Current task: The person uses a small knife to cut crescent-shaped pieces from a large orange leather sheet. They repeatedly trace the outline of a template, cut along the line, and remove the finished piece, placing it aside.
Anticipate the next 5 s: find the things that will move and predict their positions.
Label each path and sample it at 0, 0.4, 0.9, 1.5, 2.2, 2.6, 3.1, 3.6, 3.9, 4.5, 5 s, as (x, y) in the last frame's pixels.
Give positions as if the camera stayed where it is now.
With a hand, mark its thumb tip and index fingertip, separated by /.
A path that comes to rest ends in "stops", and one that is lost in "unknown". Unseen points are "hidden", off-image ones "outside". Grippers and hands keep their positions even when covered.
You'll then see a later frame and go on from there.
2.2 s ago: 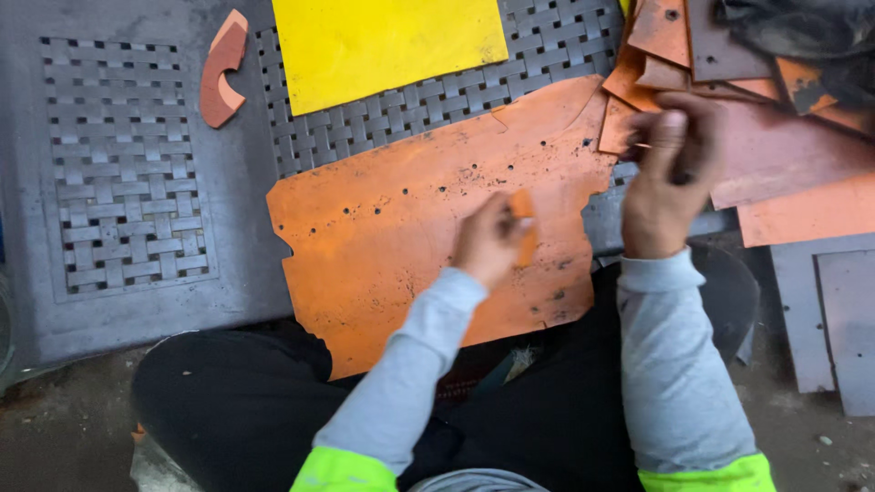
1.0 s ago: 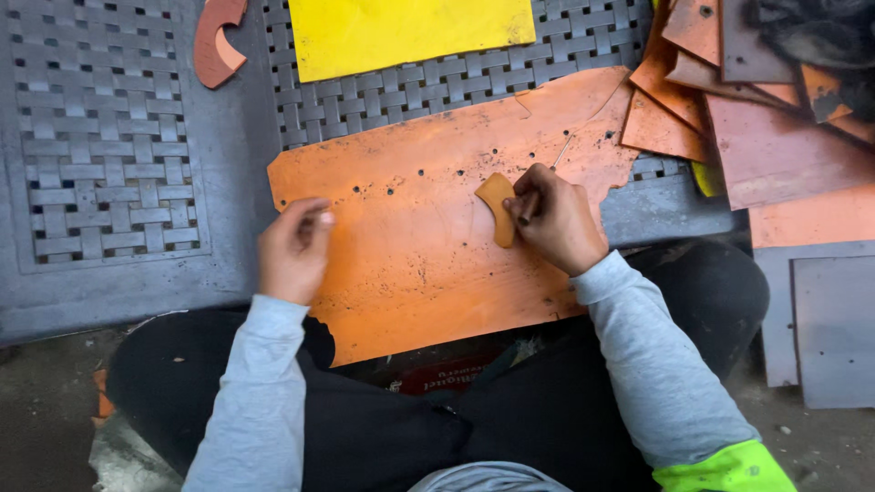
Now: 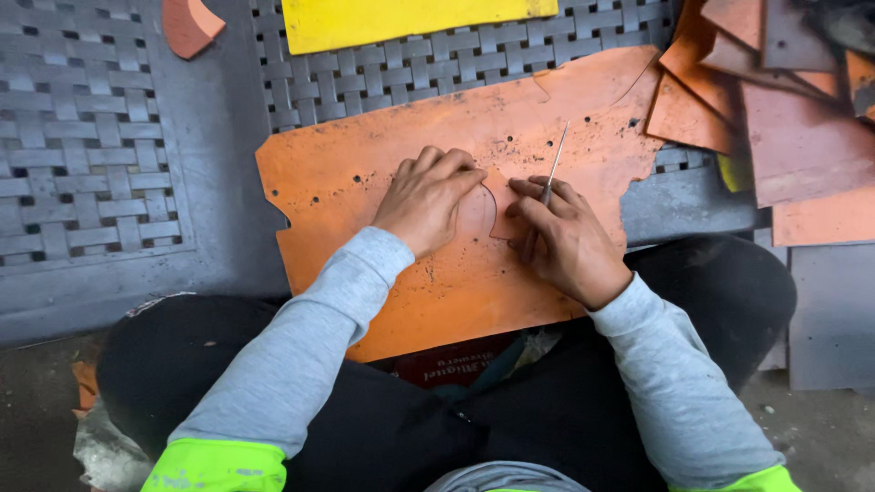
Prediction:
small curved orange template: (507, 205) (501, 206) (498, 208) (497, 208) (495, 208) (495, 209) (494, 210) (492, 209) (492, 205) (497, 205) (492, 190)
awl with brown wooden handle: (545, 193) (541, 197) (539, 200) (538, 199) (535, 198) (535, 199) (534, 199) (531, 197) (529, 195) (534, 195) (578, 189)
left hand: (454, 200)/(480, 178) (448, 194)/(475, 177) (444, 192)/(473, 177) (445, 193)/(475, 180) (440, 187)/(470, 173) (444, 192)/(474, 181) (443, 191)/(473, 183) (446, 192)/(473, 181) (449, 197)/(474, 175) (490, 238)/(488, 186) (496, 248)/(496, 221)
right hand: (528, 233)/(516, 210) (511, 242)/(505, 209) (502, 246)/(501, 211) (497, 248)/(498, 210) (495, 249)/(497, 211) (495, 248)/(498, 210) (495, 247)/(498, 211) (495, 244)/(492, 207) (498, 244)/(491, 206) (512, 248)/(493, 199) (559, 182)/(555, 173)

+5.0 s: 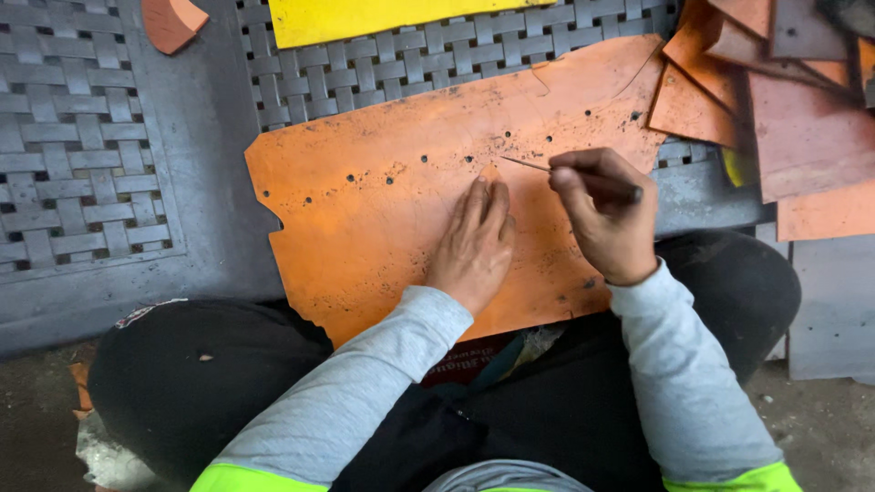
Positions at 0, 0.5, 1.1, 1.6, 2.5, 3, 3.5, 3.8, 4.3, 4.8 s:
awl with brown wooden handle: (581, 178) (572, 178) (561, 179) (565, 234) (536, 298) (544, 287) (625, 170) (506, 94) (478, 93) (545, 78)
left hand: (498, 240)/(497, 213) (499, 240)/(502, 208) (498, 225)/(501, 197) (503, 222)/(503, 196) (498, 198)/(501, 196) (498, 206)/(494, 210) (525, 209)/(507, 188) (523, 206)/(504, 179) (524, 209)/(506, 175) (520, 207)/(503, 185)
right hand: (562, 172)/(557, 163) (549, 168)/(550, 168) (539, 169)/(544, 174) (545, 222)/(551, 232) (514, 285)/(509, 273) (526, 273)/(527, 267) (589, 164)/(594, 158) (484, 111)/(494, 112) (462, 116)/(475, 117) (523, 90)/(526, 94)

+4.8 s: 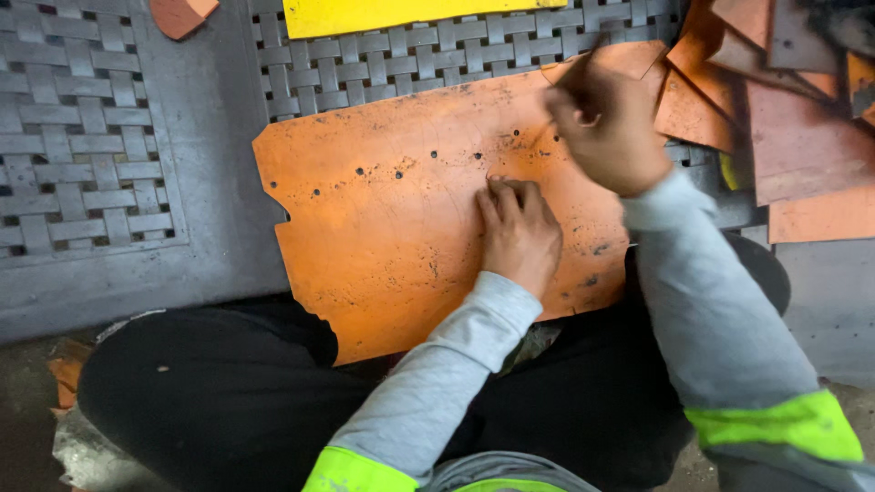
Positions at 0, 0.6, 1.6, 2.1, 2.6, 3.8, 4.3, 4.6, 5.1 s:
small curved orange template: hidden (509, 194) (509, 194) (507, 204) (511, 193) (512, 194) (516, 200) (521, 200) (526, 198)
awl with brown wooden handle: (571, 82) (552, 168) (540, 162) (507, 165) (568, 191) (574, 216) (552, 272) (556, 272) (662, 241)
left hand: (536, 212)/(518, 189) (515, 230)/(487, 152) (514, 234)/(487, 160) (517, 235)/(482, 164) (515, 230)/(489, 157) (515, 228)/(502, 162) (504, 208)/(505, 185) (503, 206)/(507, 188) (512, 203)/(515, 179)
right hand: (549, 93)/(551, 97) (534, 180)/(533, 179) (521, 181)/(524, 180) (503, 183)/(511, 176) (535, 202)/(534, 192) (550, 218)/(541, 201) (542, 283)/(537, 260) (542, 275)/(539, 253) (643, 219)/(642, 207)

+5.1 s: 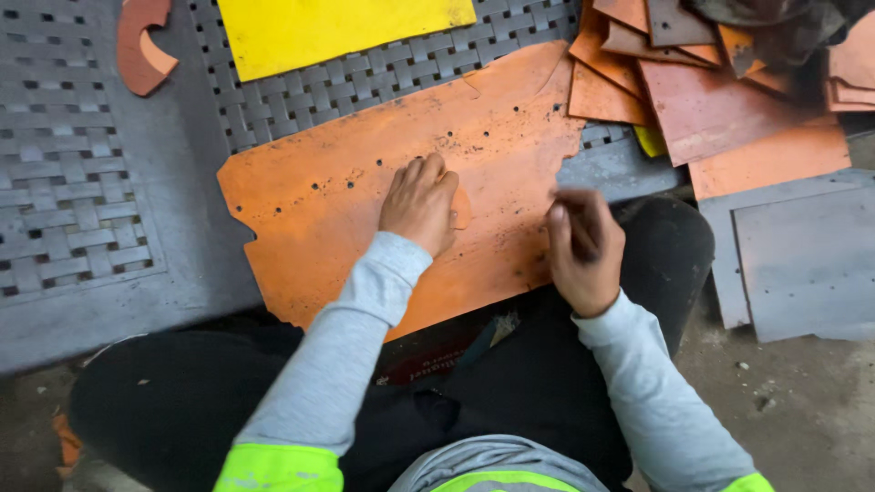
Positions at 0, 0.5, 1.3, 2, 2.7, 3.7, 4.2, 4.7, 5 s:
small curved orange template: (461, 205) (427, 198) (474, 225) (494, 188) (502, 189) (490, 202) (465, 195) (456, 191) (455, 191)
awl with brown wooden handle: (576, 230) (550, 212) (552, 239) (524, 214) (529, 208) (512, 214) (489, 204) (483, 203) (482, 204)
large orange sheet with holes: (396, 202) (396, 202) (406, 222) (412, 216) (402, 211) (404, 208) (383, 211) stops
left hand: (450, 211)/(447, 189) (435, 229)/(418, 196) (465, 205)/(470, 190) (478, 221)/(439, 161) (297, 312)/(266, 300) (317, 227)/(258, 208) (407, 209)/(423, 177) (406, 210)/(426, 178) (402, 207)/(421, 169)
right hand: (556, 211)/(553, 200) (537, 206)/(536, 195) (539, 229)/(531, 219) (522, 243)/(511, 209) (523, 231)/(512, 202) (501, 246)/(498, 212) (475, 238)/(472, 201) (465, 236)/(460, 200) (464, 238)/(460, 202)

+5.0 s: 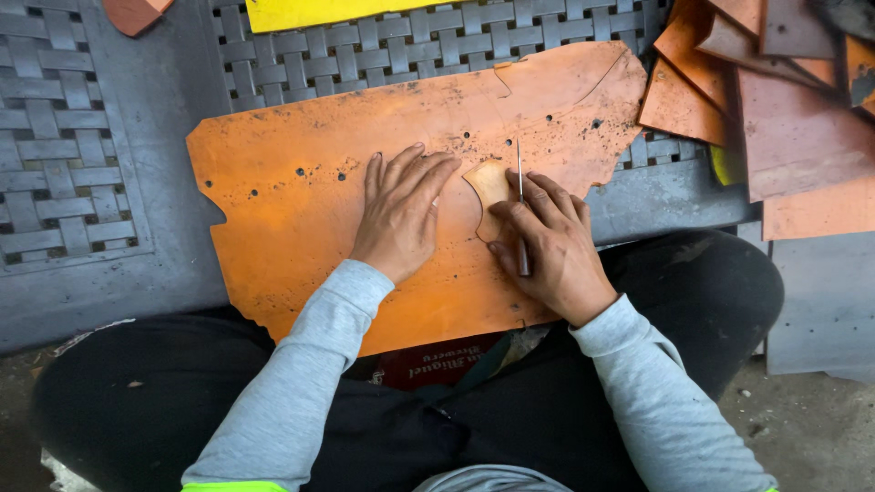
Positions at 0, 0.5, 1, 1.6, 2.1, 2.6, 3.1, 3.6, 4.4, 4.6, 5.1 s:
awl with brown wooden handle: (521, 213) (520, 213) (520, 213) (518, 212) (517, 211) (517, 211) (515, 213) (515, 212) (577, 150) stops
left hand: (429, 205)/(455, 165) (424, 208)/(455, 177) (419, 203)/(450, 170) (423, 204)/(456, 180) (417, 204)/(453, 169) (422, 202)/(456, 178) (425, 202)/(456, 177) (452, 220)/(477, 186) (492, 238)/(491, 202) (490, 240)/(490, 203) (491, 227)/(493, 198)
right hand: (496, 248)/(496, 208) (495, 248)/(496, 209) (496, 248)/(494, 209) (496, 246)/(493, 209) (496, 246)/(493, 209) (494, 245)/(493, 208) (494, 247)/(492, 208) (494, 248)/(495, 201) (548, 145)/(538, 150) (550, 145)/(537, 152) (542, 142)/(533, 154)

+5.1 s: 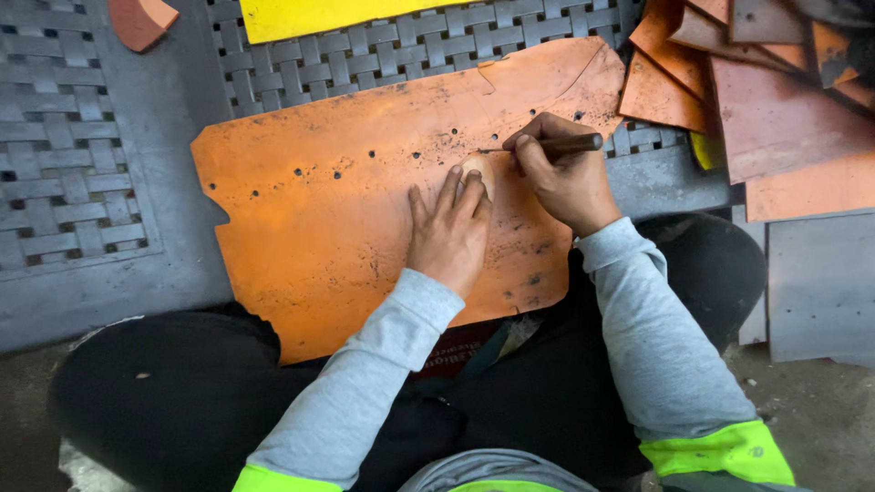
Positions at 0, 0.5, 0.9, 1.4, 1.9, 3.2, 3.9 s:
small curved orange template: (480, 180) (488, 179) (491, 188) (495, 199) (496, 197) (477, 176) (474, 176)
awl with brown wooden handle: (550, 145) (563, 191) (546, 261) (518, 293) (513, 290) (493, 98) (523, 77)
left hand: (478, 222)/(479, 193) (483, 219)/(484, 198) (487, 221)/(483, 205) (475, 201)/(477, 198) (483, 209)/(479, 203) (497, 210)/(481, 189) (499, 212)/(482, 192)
right hand: (522, 137)/(514, 149) (546, 179)/(531, 193) (533, 247)/(521, 258) (503, 282)/(498, 270) (495, 277)/(490, 267) (472, 112)/(479, 117) (502, 85)/(513, 87)

